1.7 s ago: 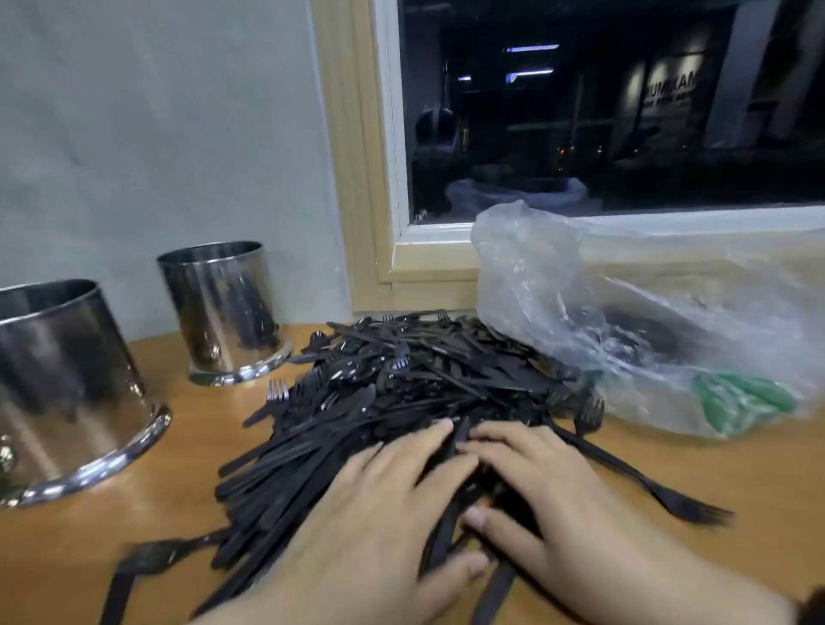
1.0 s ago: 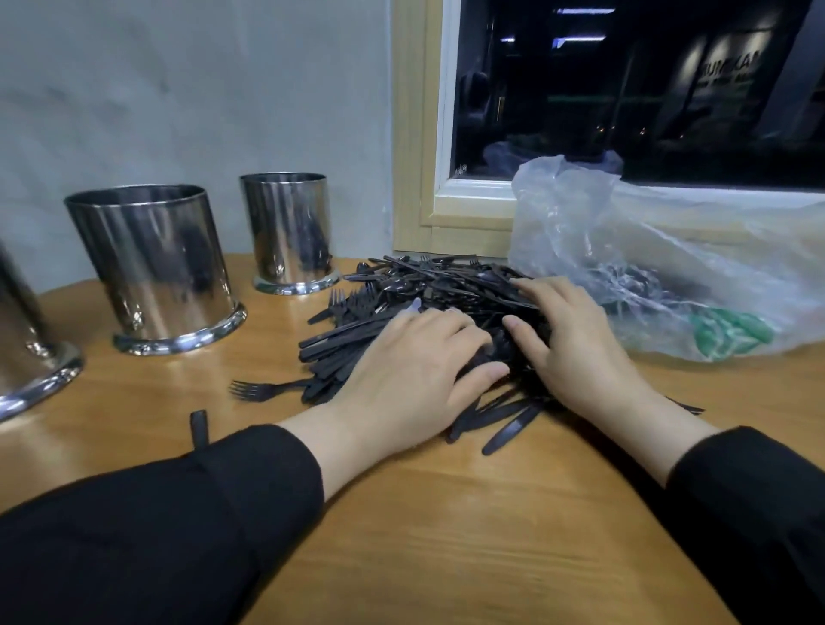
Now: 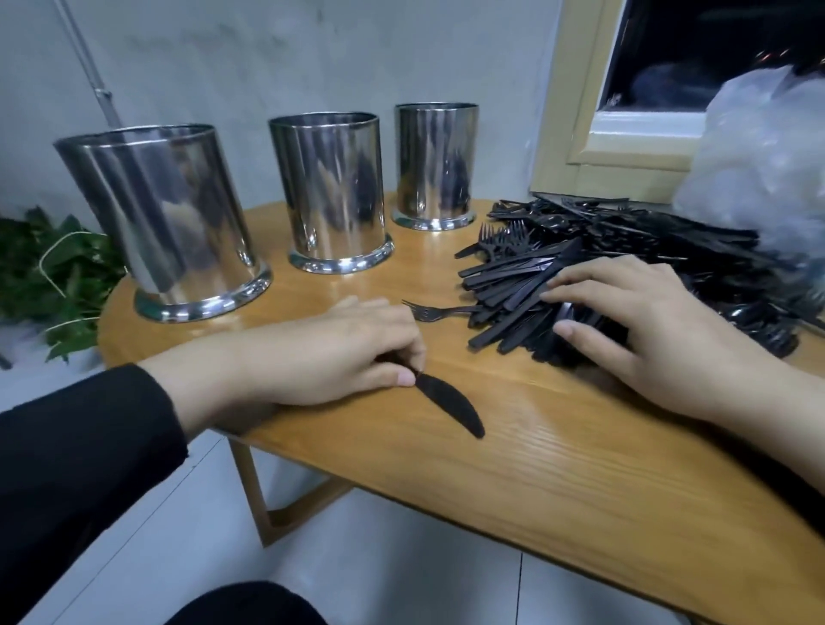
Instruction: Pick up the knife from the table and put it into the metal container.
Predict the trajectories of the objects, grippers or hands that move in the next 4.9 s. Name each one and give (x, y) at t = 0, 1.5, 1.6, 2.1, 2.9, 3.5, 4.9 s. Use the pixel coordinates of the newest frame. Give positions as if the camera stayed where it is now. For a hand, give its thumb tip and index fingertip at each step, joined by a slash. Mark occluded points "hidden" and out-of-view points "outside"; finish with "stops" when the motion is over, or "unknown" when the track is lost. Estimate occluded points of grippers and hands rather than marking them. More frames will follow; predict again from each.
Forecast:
black plastic knife: (432, 387) (534, 206) (531, 209) (508, 185) hidden hidden hidden
bunch of black plastic knives: hidden hidden hidden hidden (527, 182) (527, 202) (505, 189)
left hand: (418, 376)/(419, 377) (560, 210)/(547, 251) (559, 220)/(553, 249) (527, 207)/(544, 223) (523, 194)/(533, 225) (533, 218)/(507, 248) (521, 194)/(516, 228)
right hand: (559, 326)/(544, 301) (565, 255)/(545, 243) (562, 263)/(537, 241) (567, 321)/(550, 319) (572, 309)/(572, 305) (608, 298)/(577, 294) (529, 307)/(491, 289)

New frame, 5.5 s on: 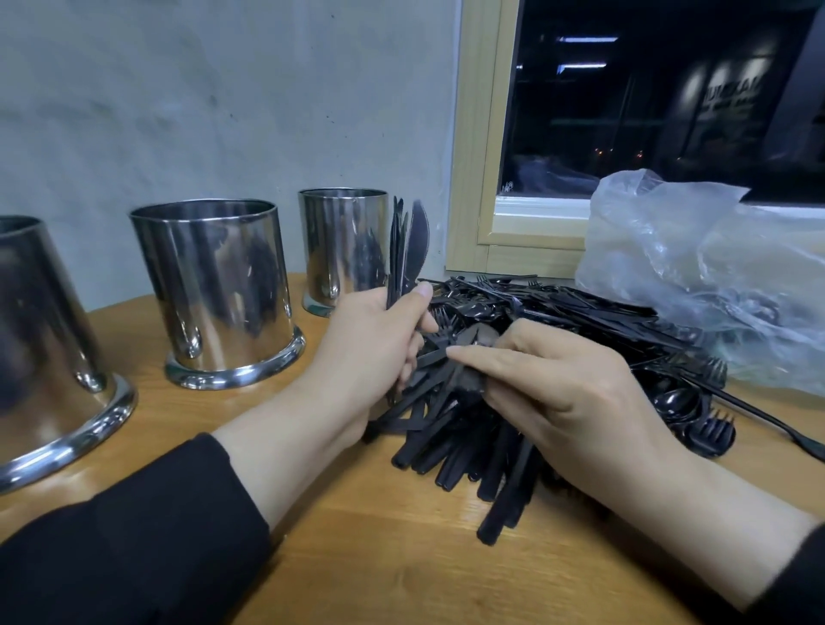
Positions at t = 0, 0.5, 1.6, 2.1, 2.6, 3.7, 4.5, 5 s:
bunch of black plastic knives: (402, 281) (439, 309) (398, 293) (418, 313) (432, 317) (376, 289) (396, 308) (406, 315)
left hand: (423, 287)/(428, 329) (476, 308)/(490, 344) (424, 296)/(419, 323) (443, 310)/(458, 334) (464, 323)/(472, 339) (413, 285)/(408, 315) (432, 300)/(441, 335) (447, 301)/(443, 328)
right hand: (487, 366)/(458, 341) (471, 360)/(447, 339) (486, 399)/(461, 386) (496, 342)/(478, 339) (508, 342)/(478, 290) (443, 410)/(408, 402) (470, 359)/(461, 351) (477, 347)/(440, 294)

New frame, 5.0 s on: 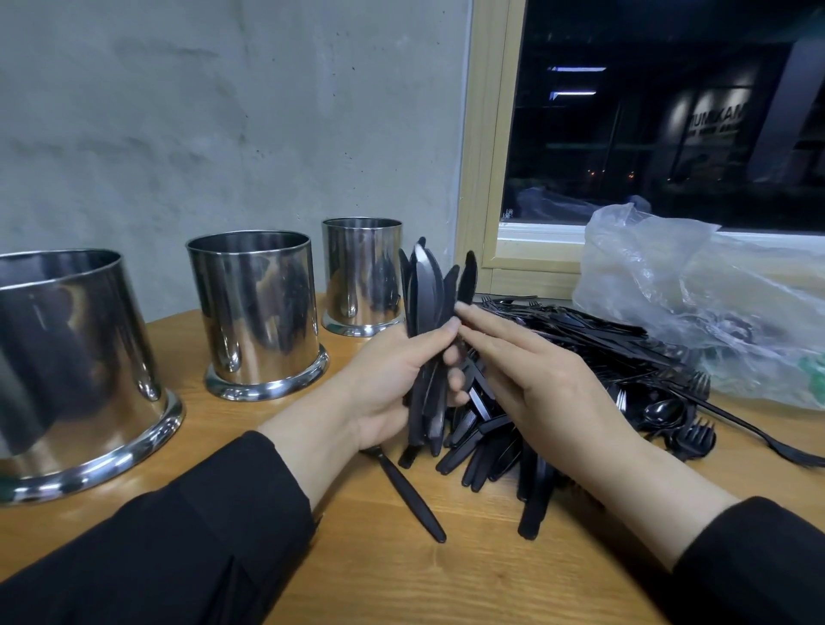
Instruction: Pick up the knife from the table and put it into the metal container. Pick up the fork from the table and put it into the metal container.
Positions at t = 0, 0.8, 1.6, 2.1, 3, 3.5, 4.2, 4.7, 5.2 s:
bunch of black plastic knives: (431, 335) (446, 308) (423, 229) (378, 168) hidden hidden hidden hidden hidden
left hand: (466, 323)/(463, 346) (462, 338)/(469, 348) (425, 276)/(419, 275) (377, 266)/(374, 233) (444, 297)/(453, 294) (557, 408)/(539, 383) (501, 339)/(498, 354) (496, 341)/(508, 359) (494, 340)/(508, 364)
right hand: (491, 363)/(460, 317) (442, 324)/(443, 300) (401, 211)/(414, 247) (369, 144)/(391, 162) (454, 242)/(458, 255) (592, 396)/(572, 376) (587, 368)/(584, 348) (564, 447)/(539, 434) (562, 389)/(542, 381)

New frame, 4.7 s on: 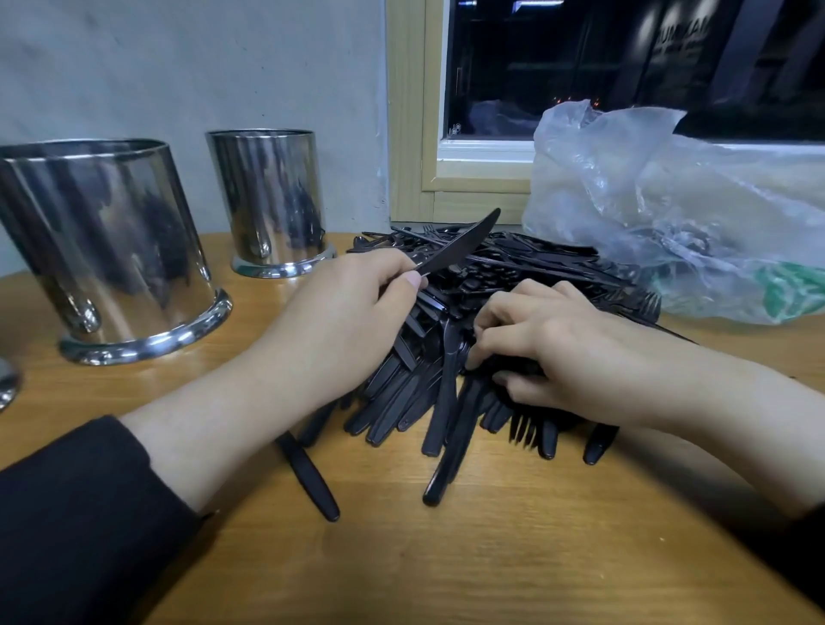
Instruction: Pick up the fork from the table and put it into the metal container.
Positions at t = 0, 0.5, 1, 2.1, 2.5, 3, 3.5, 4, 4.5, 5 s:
black plastic fork: (304, 470) (304, 470) (304, 470) (304, 470) (304, 470) (304, 470) (304, 470) (304, 470) (299, 411) hidden
bunch of black plastic knives: (438, 260) (439, 256) (449, 274) (343, 223) (366, 231) (370, 237) (322, 202) (235, 187) (246, 189) (313, 238)
left hand: (411, 267)/(429, 289) (406, 265)/(427, 294) (457, 298)/(440, 331) (387, 237)/(348, 280) (401, 252)/(384, 305) (408, 256)/(419, 317) (349, 198)/(355, 234) (264, 184)/(279, 212) (278, 177)/(280, 242) (338, 265)/(294, 297)
right hand: (497, 387)/(470, 375) (492, 320)/(472, 313) (494, 281)/(502, 253) (462, 353)/(472, 367) (439, 376)/(453, 358) (474, 335)/(477, 326) (411, 317)/(424, 313) (237, 502)/(328, 461) (308, 445)/(356, 456) (424, 321)/(456, 336)

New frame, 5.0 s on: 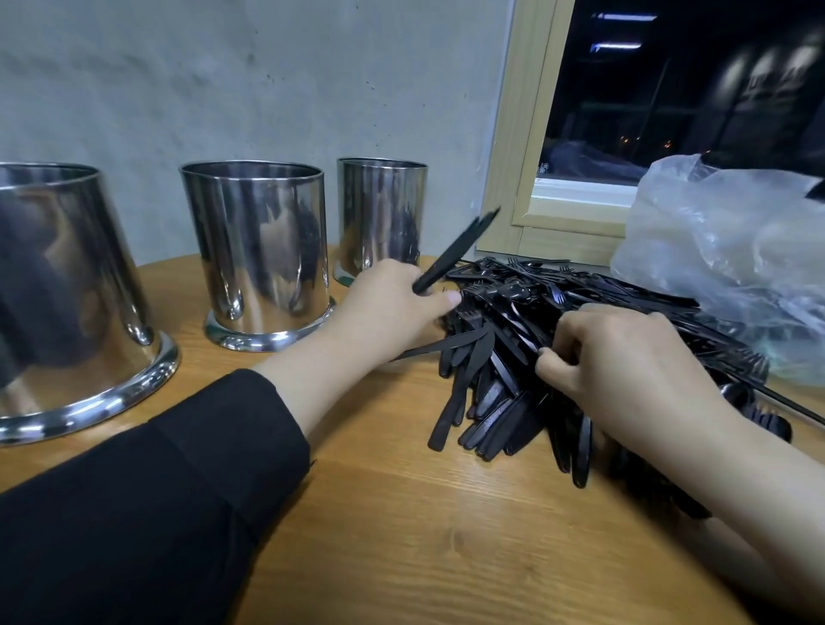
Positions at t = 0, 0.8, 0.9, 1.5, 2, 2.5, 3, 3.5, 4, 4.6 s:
bunch of black plastic knives: (442, 264) (436, 256) (425, 248) (483, 280) (482, 307) (598, 257) (605, 291) (619, 298) (649, 322) (621, 307)
black plastic fork: hidden hidden hidden hidden hidden (762, 492) (760, 486) (792, 437) (698, 352) (672, 329)
left hand: (458, 290)/(418, 315) (443, 260)/(435, 289) (435, 243)/(434, 272) (526, 291)/(510, 317) (513, 307)/(503, 336) (633, 262)/(597, 307) (641, 302)/(622, 342) (654, 317)/(639, 364) (675, 359)/(657, 385) (648, 326)/(646, 354)
right hand: (538, 352)/(570, 371) (473, 391)/(455, 393) (475, 393)/(462, 395) (507, 350)/(485, 338) (559, 315)/(544, 317) (770, 356)/(789, 378) (740, 423)/(735, 388) (792, 344)/(798, 345) (767, 312)/(772, 297) (706, 412)/(673, 400)

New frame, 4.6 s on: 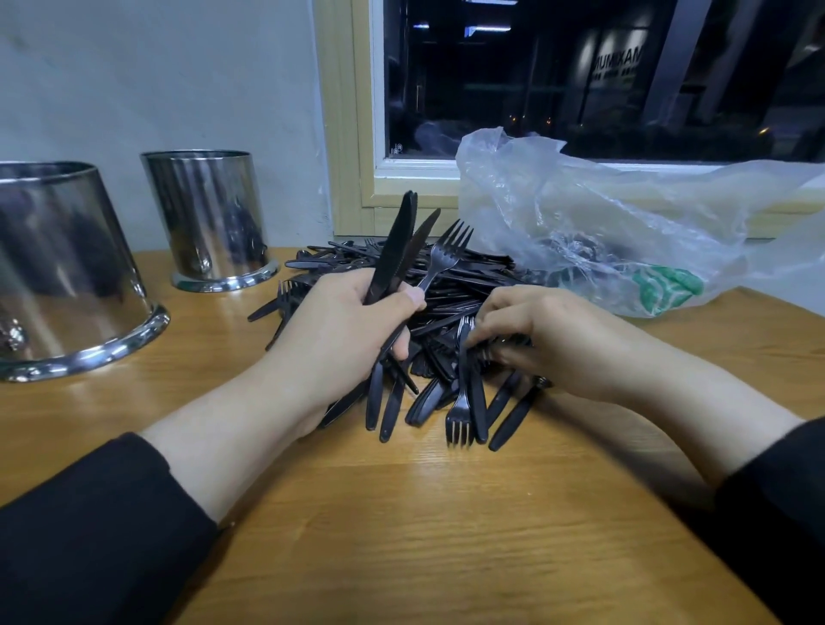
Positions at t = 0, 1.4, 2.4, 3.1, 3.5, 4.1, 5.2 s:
bunch of black plastic knives: (392, 271) (405, 276) (386, 273) (373, 272) (349, 265) (370, 272) (377, 265)
black plastic fork: (425, 283) (444, 289) (427, 280) (409, 288) (386, 266) (403, 275) (414, 274)
black plastic fork: hidden (521, 328) (568, 308) (518, 222) (411, 271) (433, 275) hidden
left hand: (415, 284)/(422, 310) (427, 302)/(431, 323) (412, 296)/(428, 303) (400, 297)/(423, 297) (388, 272)/(403, 287) (405, 282)/(417, 292) (408, 281)/(415, 282)
right hand: (491, 351)/(463, 346) (494, 262)/(489, 271) (598, 178)/(540, 234) (599, 180)/(552, 197) (444, 306)/(436, 305) (439, 304)/(439, 326) (453, 363)/(495, 368)

